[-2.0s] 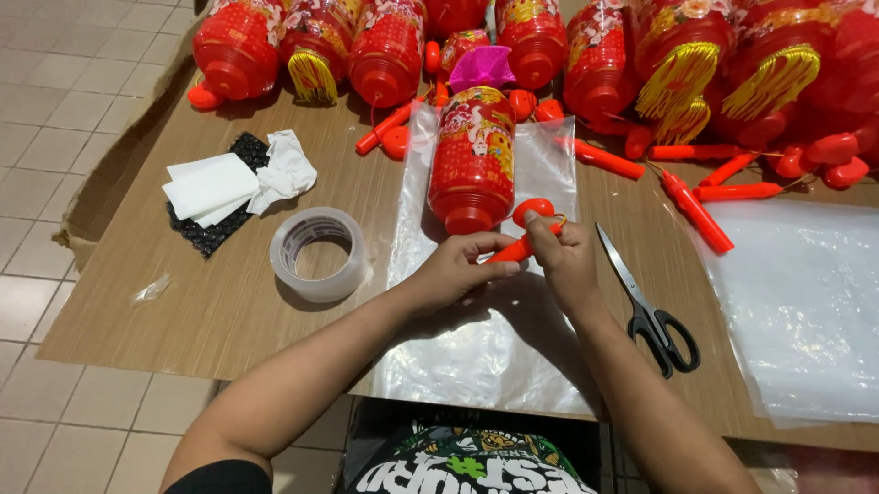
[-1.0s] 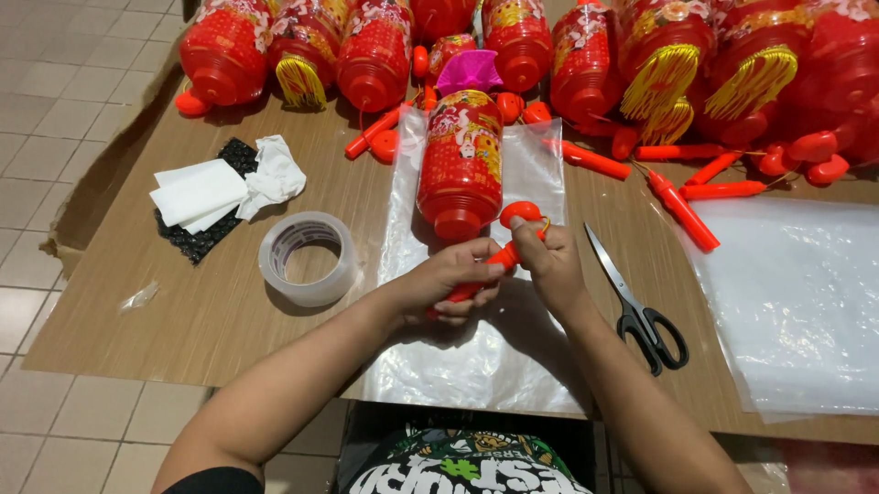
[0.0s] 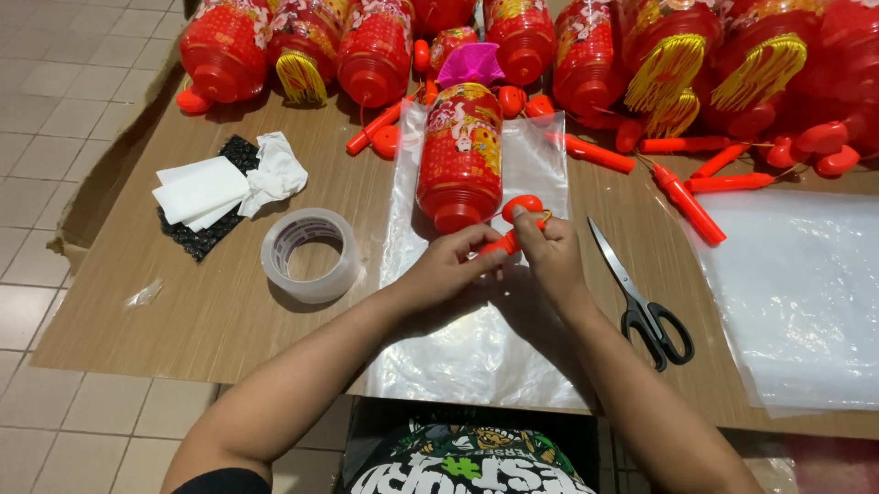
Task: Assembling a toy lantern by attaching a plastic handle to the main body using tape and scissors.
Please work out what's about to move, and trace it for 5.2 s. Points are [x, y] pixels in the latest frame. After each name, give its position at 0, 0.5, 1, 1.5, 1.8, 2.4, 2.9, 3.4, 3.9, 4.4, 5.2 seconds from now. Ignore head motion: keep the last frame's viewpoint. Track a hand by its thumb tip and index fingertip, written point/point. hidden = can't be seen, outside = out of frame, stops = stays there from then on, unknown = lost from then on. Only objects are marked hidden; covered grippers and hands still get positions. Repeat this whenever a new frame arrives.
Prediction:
red plastic handle tube: [496, 248] [493, 252] [479, 288] [457, 252] [467, 252] [475, 242] [463, 224] [471, 216] [491, 238] [488, 238] [469, 228]
small red handle cap: [532, 228] [534, 227] [529, 237] [526, 256] [543, 267] stops
blue and white AA battery: hidden hidden [522, 258] [479, 210] [493, 216] [492, 220] [491, 223] [578, 177] [646, 187] [645, 193] [636, 200]
left hand: [507, 257]/[508, 248] [508, 264]/[507, 246] [508, 272]/[524, 284] [476, 220]/[493, 234] [487, 236]/[496, 226] [479, 281]/[504, 247] [468, 266]/[494, 237] [475, 234]/[489, 200] [496, 256]/[510, 229] [496, 256]/[512, 230] [475, 272]/[501, 230]
right hand: [508, 208]/[519, 256] [509, 210]/[520, 256] [528, 206]/[537, 253] [508, 249]/[535, 275] [537, 201]/[537, 217] [496, 218]/[482, 238] [498, 219]/[493, 235] [565, 177]/[581, 169] [625, 197]/[640, 186] [625, 207]/[643, 193] [524, 204]/[499, 216]

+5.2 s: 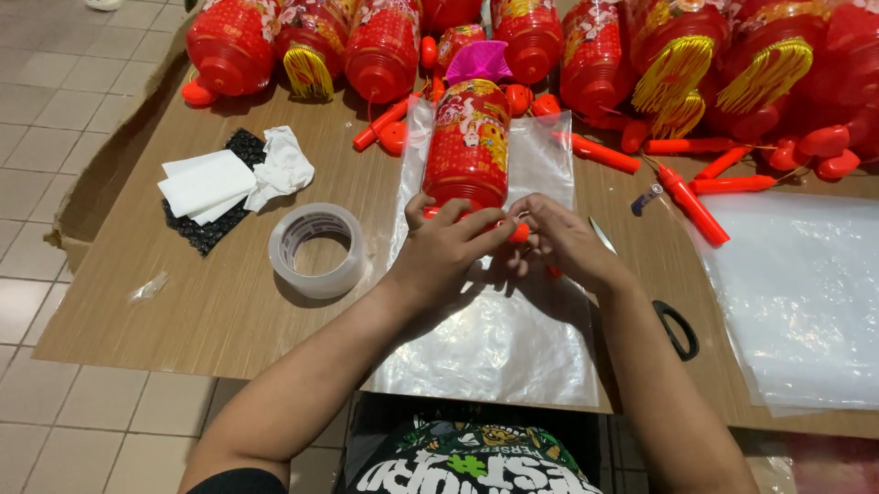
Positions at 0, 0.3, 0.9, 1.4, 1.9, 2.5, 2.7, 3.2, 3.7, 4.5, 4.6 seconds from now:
red plastic handle tube: [481, 224] [473, 218] [463, 212] [493, 228] [500, 234] [500, 232] [504, 237] [527, 235] [564, 243] [549, 239] [544, 240]
small red handle cap: [554, 269] [554, 269] [554, 269] [554, 269] [554, 269] [554, 269] [554, 269] [554, 269] [554, 269] [511, 241] [511, 238]
blue and white AA battery: hidden hidden [655, 174] [678, 201] [666, 201] [660, 205] stops
left hand: [486, 269]/[514, 226] [478, 277]/[512, 238] [482, 273]/[503, 207] [505, 285]/[517, 229] [512, 285]/[521, 232] [502, 249]/[512, 214] [510, 251]/[507, 215] [515, 260]/[508, 219] [508, 247]/[505, 218] [514, 252]/[520, 237] [510, 250]/[510, 240]
right hand: [536, 201]/[510, 213] [510, 219]/[479, 236] [637, 175]/[649, 163] [657, 206]/[669, 208] [645, 211]/[654, 207] [647, 216]/[686, 226] [598, 231]/[600, 215] [529, 229]/[509, 228] [537, 271]/[550, 243] [515, 251]/[516, 238] [517, 248]/[514, 233]

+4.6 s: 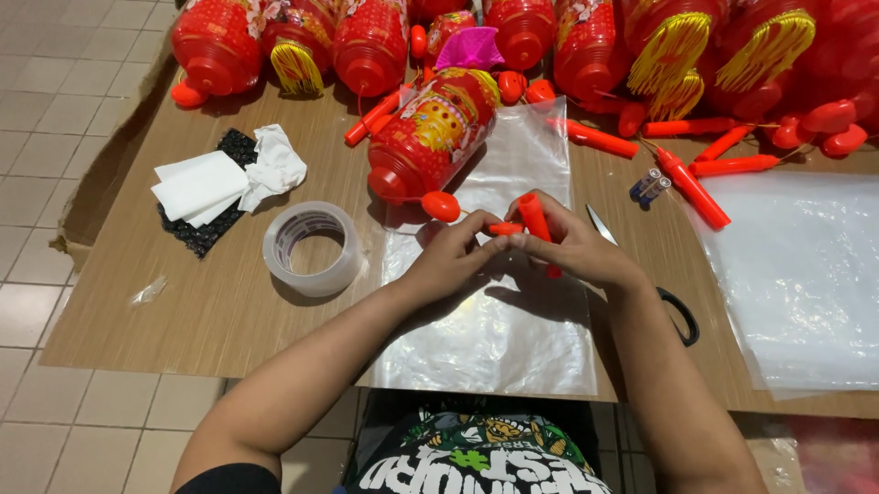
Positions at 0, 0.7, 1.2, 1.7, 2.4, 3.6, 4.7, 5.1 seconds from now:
red plastic handle tube: [538, 231] [541, 236] [541, 235] [537, 235] [535, 235] [532, 223] [531, 214] [525, 219]
small red handle cap: [504, 229] [488, 222] [487, 224] [486, 225] [486, 226] [478, 207] [469, 199] [470, 196]
left hand: [505, 241]/[504, 231] [496, 226]/[491, 225] [494, 226]/[486, 228] [491, 224]/[484, 232] [488, 219]/[479, 234] [486, 214]/[483, 198] [475, 204]/[474, 191] [475, 202]/[476, 185]
right hand: [510, 240]/[507, 224] [541, 248]/[533, 222] [539, 249]/[532, 217] [535, 250]/[526, 218] [530, 253]/[517, 221] [537, 232]/[527, 212] [532, 226]/[526, 211] [529, 229]/[521, 219]

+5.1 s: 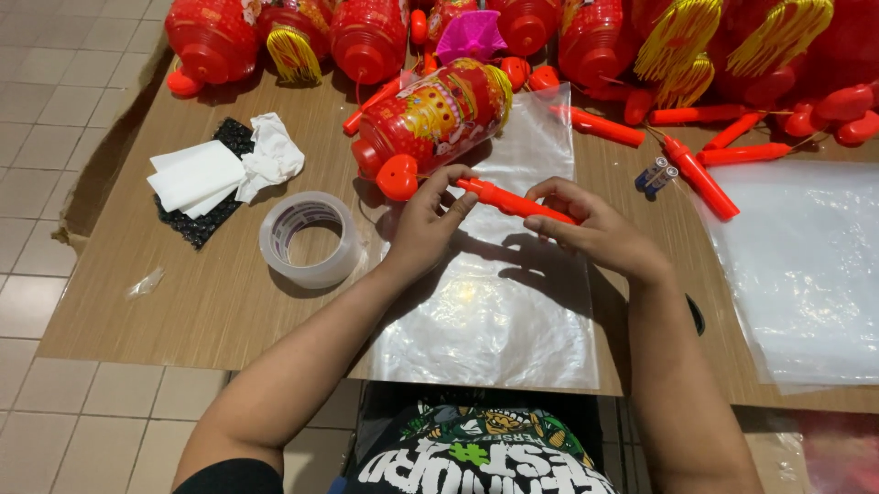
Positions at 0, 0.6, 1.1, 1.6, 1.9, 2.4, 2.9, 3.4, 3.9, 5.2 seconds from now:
red decorated toy lantern: [433, 118] [433, 118] [433, 118] [433, 118] [433, 118] [433, 118] [437, 126] [501, 139] [503, 195] [503, 200]
red plastic handle tube: [526, 209] [525, 209] [523, 209] [520, 210] [513, 215] [514, 216] [536, 204] [596, 239] [574, 253] [441, 193]
small red handle cap: [470, 185] [468, 189] [468, 191] [468, 192] [471, 194] [471, 197] [501, 181] [559, 229] [520, 251] [438, 241]
left hand: [474, 191]/[476, 173] [476, 191]/[475, 179] [479, 194]/[474, 185] [478, 192]/[475, 188] [482, 198]/[479, 188] [483, 199]/[480, 192] [488, 211]/[488, 171] [457, 215]/[466, 173] [436, 242]/[495, 191] [452, 202]/[432, 183]
right hand: [530, 219]/[523, 208] [522, 225]/[516, 213] [519, 222]/[515, 211] [515, 227]/[506, 213] [523, 219]/[511, 232] [511, 224]/[496, 223] [536, 214]/[523, 211] [594, 267]/[572, 236] [584, 276]/[554, 246] [514, 218]/[506, 177]

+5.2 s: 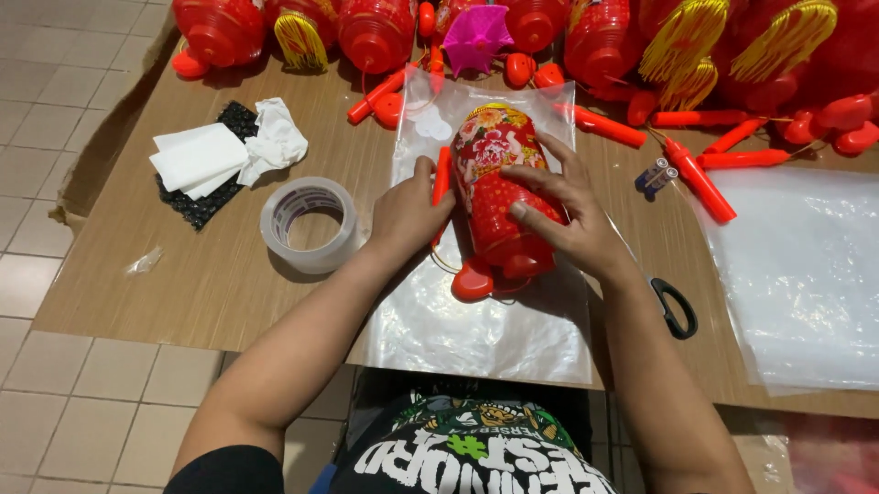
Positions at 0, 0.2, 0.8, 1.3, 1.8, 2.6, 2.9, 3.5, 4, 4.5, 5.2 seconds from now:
red decorated toy lantern: [504, 189] [504, 188] [571, 157] stops
red plastic handle tube: [442, 185] [443, 189] [434, 195] [434, 195] [443, 189] [505, 201] [488, 193] [479, 191] [486, 193] [500, 204] [489, 222]
small red handle cap: [437, 233] [439, 237] [433, 240] [433, 240] hidden hidden hidden hidden hidden hidden [517, 224]
crumpled white tissue: [273, 140] [273, 140] [273, 140] [288, 133] [328, 69] hidden hidden hidden hidden hidden hidden
left hand: [453, 195]/[434, 176] [454, 195]/[435, 178] [426, 149]/[414, 134] [289, 156]/[296, 140] [330, 82]/[326, 72] [504, 180]/[472, 192] [469, 154]/[444, 188] [431, 136]/[415, 190] [453, 143]/[429, 185] [473, 162]/[448, 178] [498, 196]/[482, 224]
right hand: [514, 211]/[507, 170] [514, 209]/[507, 170] [573, 155]/[574, 149] [414, 252]/[416, 225] [443, 234]/[457, 233] [499, 214]/[508, 191] [504, 212]/[515, 191] [499, 214]/[513, 192] [507, 208]/[514, 192] [507, 221]/[518, 196] [484, 238]/[497, 207]

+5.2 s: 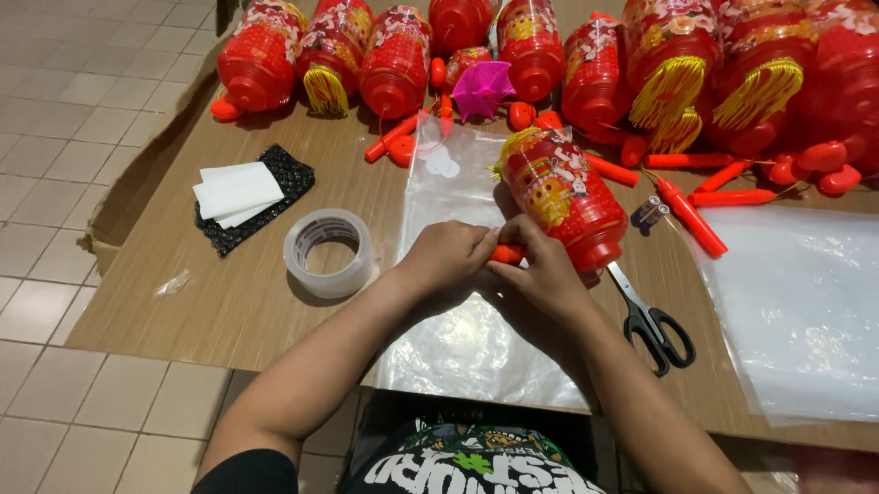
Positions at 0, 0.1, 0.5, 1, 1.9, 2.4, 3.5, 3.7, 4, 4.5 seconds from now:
red plastic handle tube: [492, 252] [494, 248] [486, 254] [456, 245] [462, 253] [481, 248] [485, 237] stops
small red handle cap: [518, 255] [519, 251] [518, 258] [506, 246] [505, 254] [511, 248] [515, 238] stops
left hand: [500, 228]/[485, 255] [501, 230]/[489, 253] [503, 235]/[483, 253] [501, 225]/[483, 247] [508, 227]/[481, 251] [495, 218]/[471, 243] [492, 217]/[470, 239] [488, 215]/[467, 237] [488, 214]/[468, 239] [495, 219]/[472, 243]
right hand: [487, 267]/[499, 239] [488, 267]/[503, 238] [491, 272]/[505, 238] [491, 253]/[491, 242] [488, 260]/[487, 255] [486, 265]/[491, 243] [492, 243]/[493, 244] [494, 241]/[495, 242] [494, 242]/[495, 242] [487, 248]/[490, 243]

